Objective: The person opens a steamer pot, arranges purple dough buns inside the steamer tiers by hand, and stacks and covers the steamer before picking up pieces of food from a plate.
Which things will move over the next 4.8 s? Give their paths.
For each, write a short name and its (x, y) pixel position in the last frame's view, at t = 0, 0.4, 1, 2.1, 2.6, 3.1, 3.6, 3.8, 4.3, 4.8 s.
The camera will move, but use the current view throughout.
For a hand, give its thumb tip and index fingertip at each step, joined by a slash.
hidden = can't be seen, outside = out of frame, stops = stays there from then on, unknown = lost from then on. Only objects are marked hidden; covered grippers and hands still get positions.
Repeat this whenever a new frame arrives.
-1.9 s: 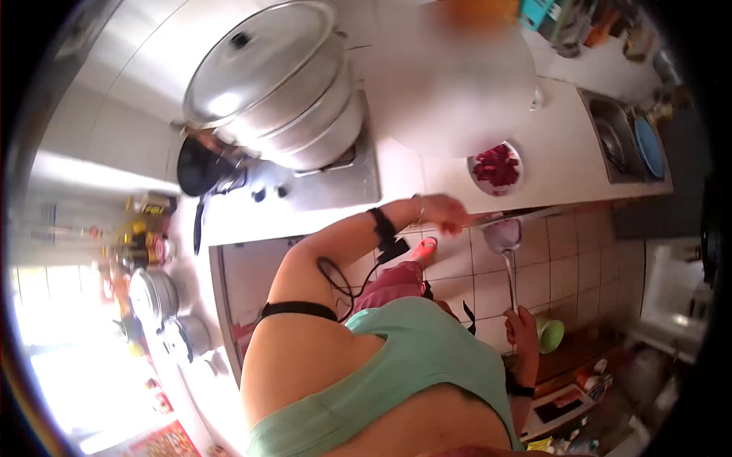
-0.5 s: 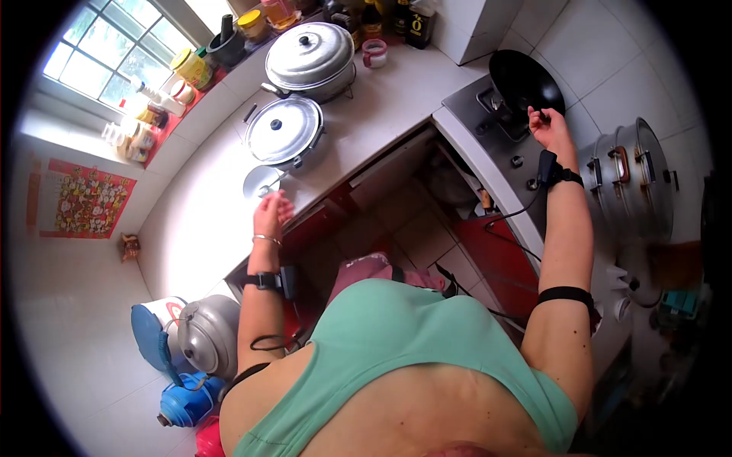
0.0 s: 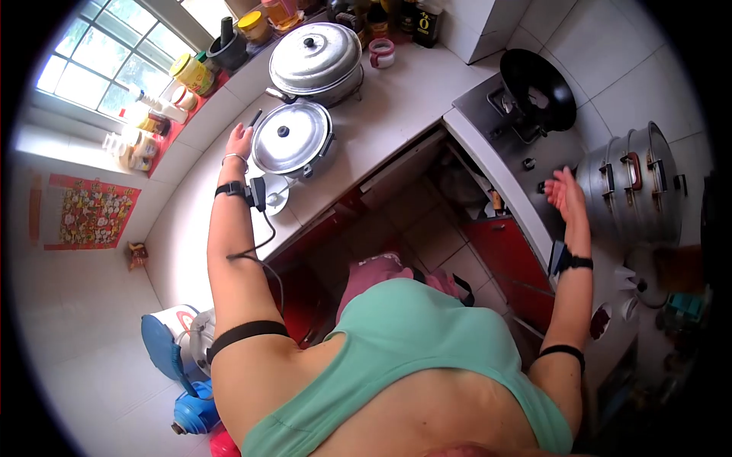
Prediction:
small lidded aluminium pot: (293, 141) (296, 142) (309, 145) (423, 63) stops
small white bowl with spoon: (273, 197) (273, 197) (273, 197) (273, 197) (273, 197) (273, 197) (307, 144) (331, 129) (345, 122) (345, 122)
left hand: (250, 126)/(241, 123) (260, 123)/(254, 128) (261, 145)/(267, 155) (399, 72)/(406, 76) (409, 110)/(407, 113) (251, 219)/(254, 219) (300, 162)/(289, 158) (322, 142)/(311, 139) (358, 154)/(355, 156) (416, 187)/(415, 187)
right hand: (567, 166)/(555, 172) (551, 237)/(539, 241) (532, 234)/(521, 238) (526, 307)/(517, 305) (517, 314)/(508, 316) (514, 286)/(505, 294) (504, 301)/(497, 301) (501, 308)/(492, 313) (496, 309)/(487, 312) (534, 321)/(530, 323)

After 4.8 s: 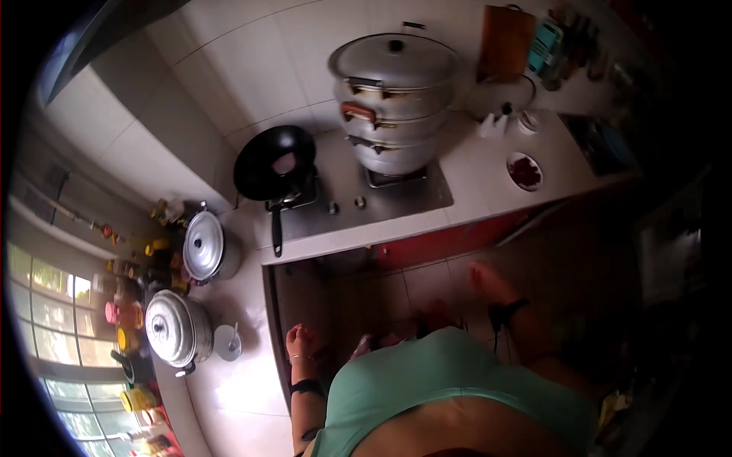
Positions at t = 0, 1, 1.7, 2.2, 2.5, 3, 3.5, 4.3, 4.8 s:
domed metal steamer lid: (395, 61) (395, 61) (396, 48) (483, 36) (497, 70) (509, 98) (510, 113) (532, 136) (530, 135)
left hand: (300, 325)/(301, 325) (357, 339)/(358, 339) (350, 334)/(349, 336) (350, 323)/(348, 324) (348, 309)/(349, 311) (356, 260)/(355, 264) (314, 109)/(310, 105) (354, 88)/(374, 71) (355, 88)/(373, 71)
right hand: (473, 271)/(473, 275) (409, 47)/(419, 47) (394, 28)/(404, 30) (484, 15)/(488, 22) (509, 46)/(512, 53) (522, 82)/(523, 84) (526, 98)/(524, 100) (546, 123)/(544, 125) (543, 123)/(542, 125)

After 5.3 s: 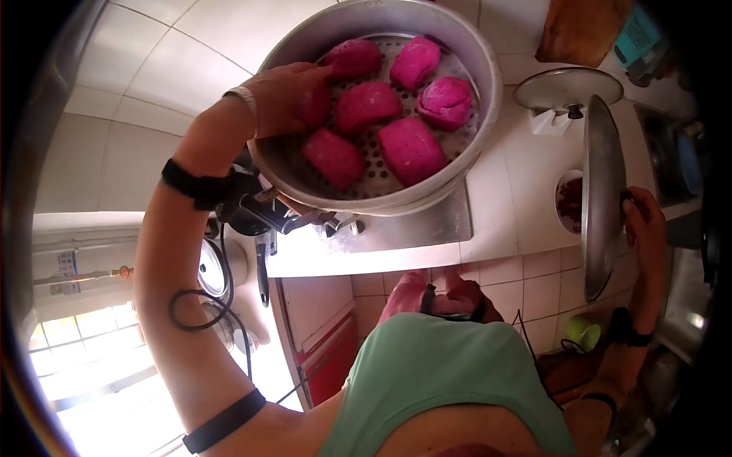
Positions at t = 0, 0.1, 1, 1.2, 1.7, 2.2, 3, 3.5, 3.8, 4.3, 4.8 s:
domed metal steamer lid: (604, 197) (607, 189) (315, 118) (340, 93) (333, 104) (346, 95) (489, 10) (563, 22) (544, 23) (598, 118) (572, 261)
steamer tier with black handles: (375, 107) (375, 107) (375, 107) (375, 107) (375, 107) (386, 169) (423, 90) (508, 79) (497, 81) (537, 160) (541, 280)
left hand: (306, 113)/(331, 76) (297, 102)/(318, 54) (237, 219)/(240, 211) (247, 233)/(249, 224) (245, 232)/(259, 227) (242, 212)/(280, 223) (95, 110)/(108, 154) outside/(209, 35) (207, 11)/(218, 46) (314, 77)/(365, 141) (494, 308)/(490, 317)
right hand: (628, 201)/(626, 193) (633, 195)/(631, 185) (283, 81)/(306, 32) (330, 51)/(354, 25) (321, 70)/(351, 47) outside unknown

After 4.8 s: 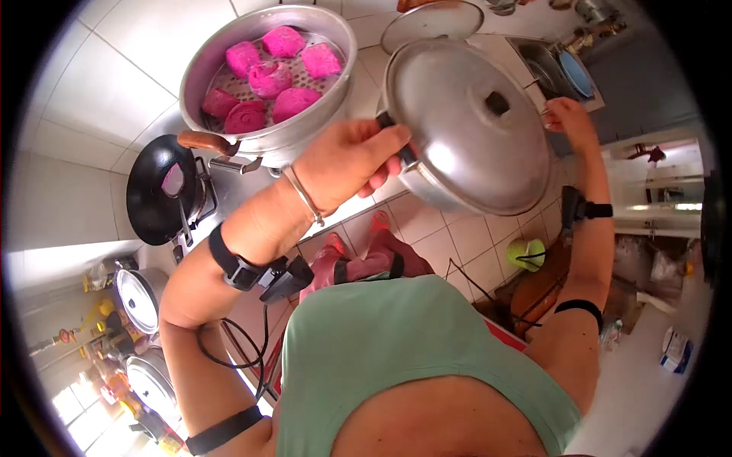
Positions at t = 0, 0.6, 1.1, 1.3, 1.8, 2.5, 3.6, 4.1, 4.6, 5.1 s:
domed metal steamer lid: (471, 123) (425, 162) (422, 139) (417, 132) (396, 135) stops
steamer tier with black handles: (452, 154) (423, 170) (420, 146) (415, 138) (391, 141) stops
left hand: (409, 134)/(411, 157) (368, 178)/(363, 193) (369, 158)/(370, 160) (369, 160)/(372, 164) (311, 217)/(318, 221) (292, 250)/(301, 251) (286, 258)/(295, 259) (284, 259)/(293, 260) (288, 270)/(296, 270) (287, 268)/(294, 269)
right hand: (550, 101)/(547, 106) (490, 147)/(489, 151) (488, 126)/(487, 128) (486, 100)/(491, 95) (279, 75)/(275, 70) (281, 114)/(286, 105) (248, 108)/(258, 106) (244, 131)/(231, 119) (256, 118)/(233, 113) (226, 96)/(206, 87)

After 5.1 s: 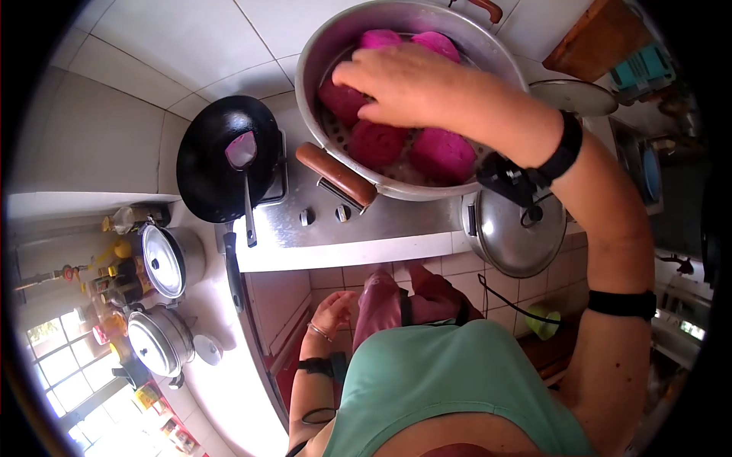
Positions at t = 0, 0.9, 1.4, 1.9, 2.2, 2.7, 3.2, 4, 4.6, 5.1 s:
left hand: (349, 295)/(354, 296) (343, 300)/(350, 300) (344, 300)/(350, 299) (342, 301)/(349, 301) (343, 302)/(349, 301) (343, 302)/(350, 301) (343, 300)/(350, 299) (342, 300)/(349, 300) (343, 293)/(349, 293) (289, 241)/(304, 241)
right hand: (370, 105)/(346, 80) (358, 98)/(339, 74) (356, 94)/(338, 72) (367, 98)/(347, 75) (366, 84)/(343, 72) (360, 69)/(347, 66) (449, 41)/(440, 35) (464, 103)/(453, 84) (428, 150)/(431, 138) (445, 71)/(450, 61)

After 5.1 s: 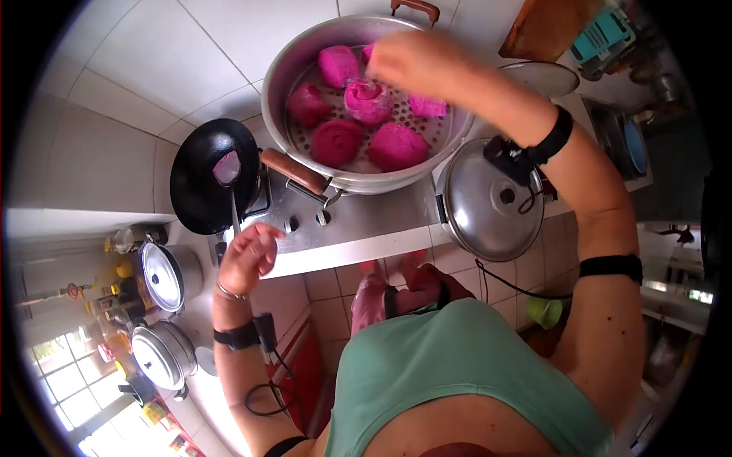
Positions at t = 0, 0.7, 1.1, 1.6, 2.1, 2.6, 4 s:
steamer tier with brown handles: (367, 104) (369, 98) (425, 68) (509, 75) (508, 90) (561, 153) (603, 212)
large purple dough bun: (398, 147) (392, 142) (436, 65) (477, 85) (508, 103) (539, 172) (567, 223)
round spiral purple dough bun: (337, 143) (333, 137) (359, 115) (398, 84) (446, 53) (507, 117) (577, 195)
small purple dough bun: (308, 105) (308, 98) hidden hidden hidden (512, 77) (594, 185)
left hand: (265, 236)/(279, 236) (275, 157)/(305, 168) (212, 20)/(239, 78) outside outside/(412, 37) (537, 83)/(530, 122) (592, 192)/(588, 188)
right hand: (378, 72)/(385, 64) (424, 8)/(431, 15) outside (595, 6)/(591, 13) (604, 32)/(599, 37) (649, 120)/(642, 121) (625, 235)/(621, 239)

